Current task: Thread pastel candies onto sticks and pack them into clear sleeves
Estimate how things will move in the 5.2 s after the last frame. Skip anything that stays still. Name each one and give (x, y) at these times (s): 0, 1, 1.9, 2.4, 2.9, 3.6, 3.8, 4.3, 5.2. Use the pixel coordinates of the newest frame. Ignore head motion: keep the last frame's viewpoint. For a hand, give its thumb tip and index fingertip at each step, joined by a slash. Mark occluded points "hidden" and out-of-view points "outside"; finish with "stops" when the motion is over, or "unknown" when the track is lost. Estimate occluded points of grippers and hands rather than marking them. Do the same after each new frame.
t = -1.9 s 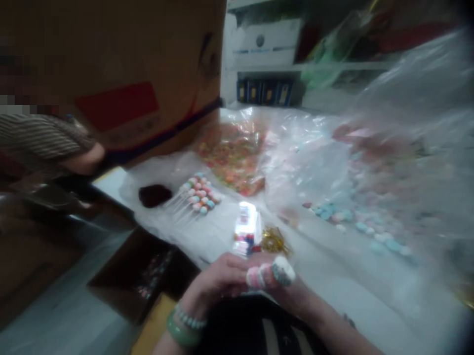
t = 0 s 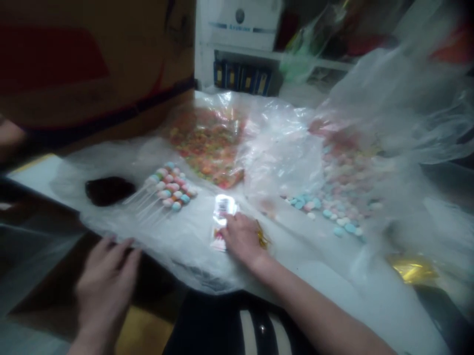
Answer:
pastel candy skewer: (182, 200) (182, 200) (198, 201) (202, 243) (201, 245) stops
clear sleeve with colorful print: (223, 221) (133, 248) (150, 248) (151, 236) (162, 236) (174, 236) (172, 232) (180, 232) (180, 231)
right hand: (224, 228)/(224, 220) (176, 229)/(169, 224) (210, 216)/(210, 219) (223, 262)/(224, 263) (231, 260)/(222, 264) (223, 264)/(221, 269) (224, 263)/(223, 268) (222, 267)/(225, 263) (221, 265)/(222, 267)

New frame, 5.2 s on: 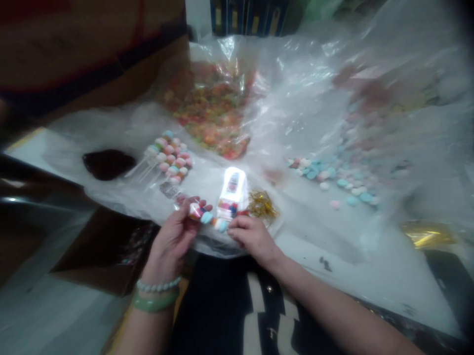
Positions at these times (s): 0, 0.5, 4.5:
pastel candy skewer: (208, 218) (210, 215) (243, 208)
clear sleeve with colorful print: (184, 202) (186, 199) (226, 188)
left hand: (193, 200)/(195, 200) (196, 199)/(202, 199) (230, 188)/(234, 188)
right hand: (228, 234)/(229, 236) (225, 233)/(231, 235) (248, 227)/(251, 231)

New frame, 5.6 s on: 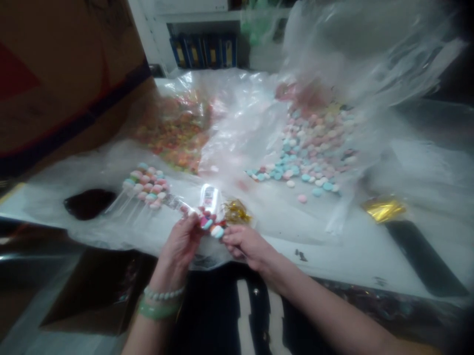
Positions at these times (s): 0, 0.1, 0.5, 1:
left hand: (200, 210)/(202, 210) (200, 210)/(201, 210) (190, 209)/(190, 208) (186, 210)/(191, 208)

